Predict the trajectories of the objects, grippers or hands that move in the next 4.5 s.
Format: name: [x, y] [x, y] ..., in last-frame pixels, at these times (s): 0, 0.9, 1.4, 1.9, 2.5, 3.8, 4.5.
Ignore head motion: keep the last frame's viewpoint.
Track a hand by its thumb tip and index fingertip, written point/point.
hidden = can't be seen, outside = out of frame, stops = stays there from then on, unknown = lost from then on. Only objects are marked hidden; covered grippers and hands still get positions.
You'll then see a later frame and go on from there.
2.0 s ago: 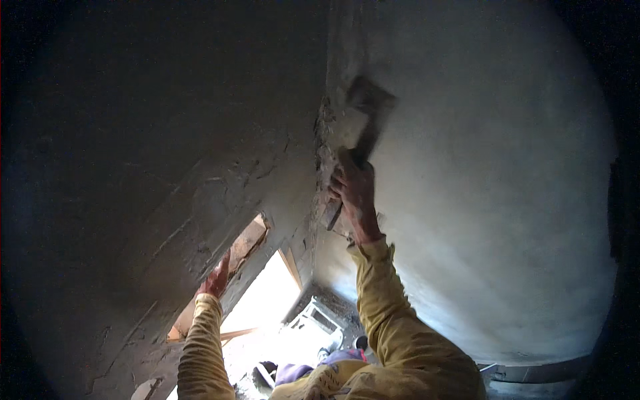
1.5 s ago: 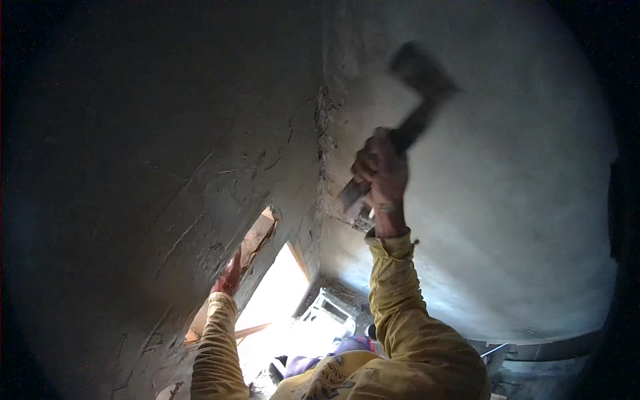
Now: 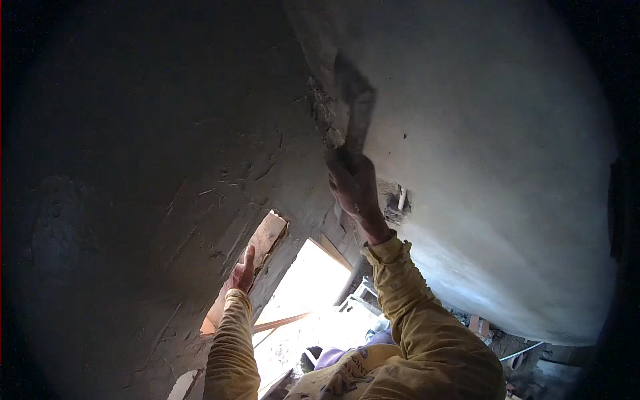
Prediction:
metal hatchet: [358, 125] [334, 125] [327, 126] [329, 130] [348, 147] [391, 109] [359, 144]
left hand: [254, 247]/[231, 248] [255, 248]/[239, 252] [254, 248]/[236, 244] [254, 247]/[245, 248] [256, 246]/[250, 245] [255, 247]/[241, 251] [251, 246]/[231, 245]
right hand: [326, 160]/[328, 166] [315, 135]/[330, 153] [305, 137]/[313, 152] [304, 139]/[315, 155] [331, 162]/[339, 175] [375, 135]/[382, 131] [356, 161]/[365, 158]

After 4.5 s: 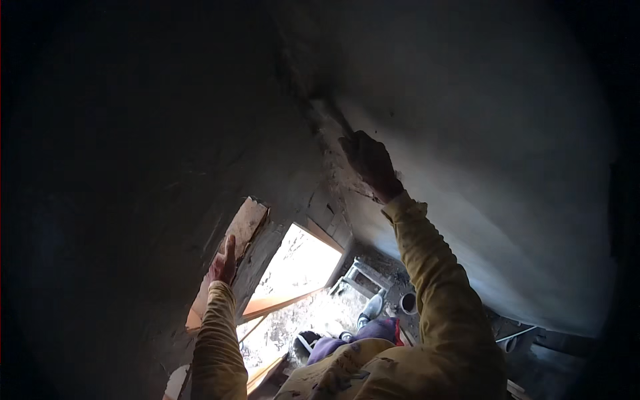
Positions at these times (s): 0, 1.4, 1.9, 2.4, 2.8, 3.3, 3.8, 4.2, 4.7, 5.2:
metal hatchet: [342, 123] [356, 155] [365, 152] [358, 156] [345, 167] [350, 183] [347, 185] [332, 168] [326, 170] [332, 180]
right hand: [339, 141]/[350, 137] [353, 169]/[356, 171] [356, 172]/[359, 173] [343, 178]/[345, 175] [334, 183]/[333, 187] [331, 193]/[328, 201] [330, 193]/[332, 204] [318, 172]/[320, 182] [313, 181]/[316, 181] [318, 186]/[318, 195]

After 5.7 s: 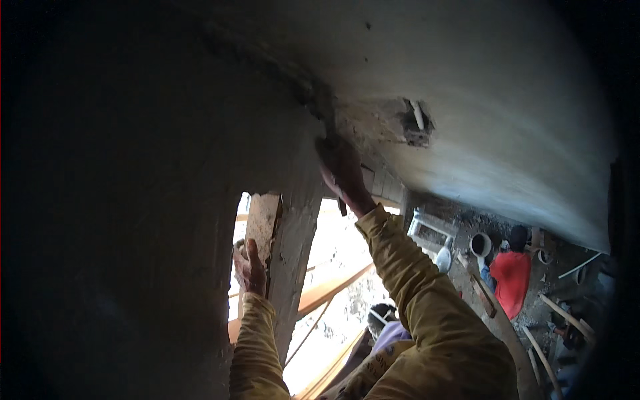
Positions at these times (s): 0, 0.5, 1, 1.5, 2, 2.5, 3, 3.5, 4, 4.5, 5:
metal hatchet: [329, 122] [326, 131] [298, 123] [302, 125] [331, 135] [270, 105] [264, 102] [289, 115] [265, 81] [249, 71] [286, 99]
left hand: [251, 241]/[243, 242] [251, 239]/[245, 241] [251, 238]/[244, 241] [250, 237]/[243, 242] [250, 239]/[243, 242] [250, 240]/[243, 243] [249, 239]/[242, 241] [246, 240]/[241, 240] [251, 239]/[248, 238] [252, 238]/[254, 233] [255, 235]/[253, 226]
right hand: [318, 140]/[324, 146] [308, 143]/[315, 146] [282, 135]/[293, 135] [283, 133]/[291, 140] [310, 144]/[318, 149] [248, 129]/[258, 126] [243, 136]/[252, 127] [277, 134]/[286, 138] [247, 108]/[258, 116] [237, 97]/[249, 105] [278, 118]/[289, 131]

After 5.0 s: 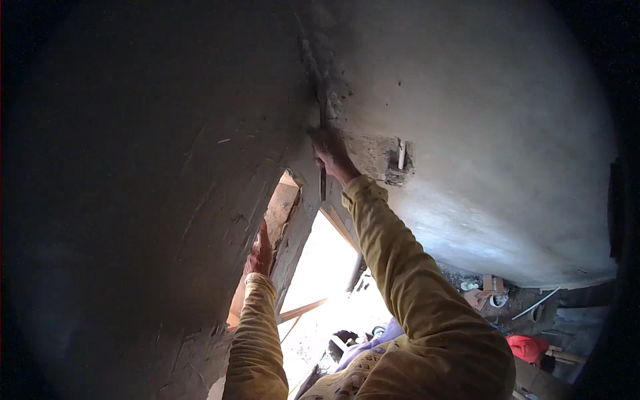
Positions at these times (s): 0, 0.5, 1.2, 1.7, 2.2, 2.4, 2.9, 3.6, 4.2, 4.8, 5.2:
metal hatchet: [323, 116] [358, 128] [347, 59] [346, 58] [407, 266] [426, 312] [404, 201] [370, 133] [375, 148] [372, 136] [371, 148]
right hand: [312, 129]/[318, 140] [340, 141]/[349, 157] [325, 78]/[330, 91] [326, 79]/[331, 92] [406, 283]/[409, 286] [424, 319]/[428, 324] [409, 220]/[414, 212] [377, 146]/[383, 139] [380, 158]/[386, 157] [376, 147]/[382, 145] [375, 156]/[382, 155]

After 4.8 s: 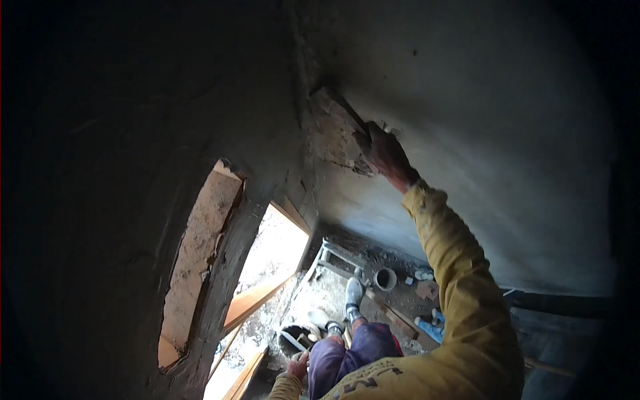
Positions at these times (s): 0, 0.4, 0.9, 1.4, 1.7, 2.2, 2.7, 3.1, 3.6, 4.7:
metal hatchet: [352, 115] [347, 129] [345, 114] [361, 112] [353, 143] [352, 119] [338, 121] [327, 127] [317, 123] [342, 301]
right hand: [356, 131]/[364, 128] [351, 142]/[360, 140] [345, 135]/[350, 132] [353, 139]/[357, 136] [353, 154]/[360, 148] [351, 146]/[357, 142] [307, 147]/[310, 147] [297, 146]/[301, 142] [293, 137]/[298, 133] [343, 312]/[343, 307]

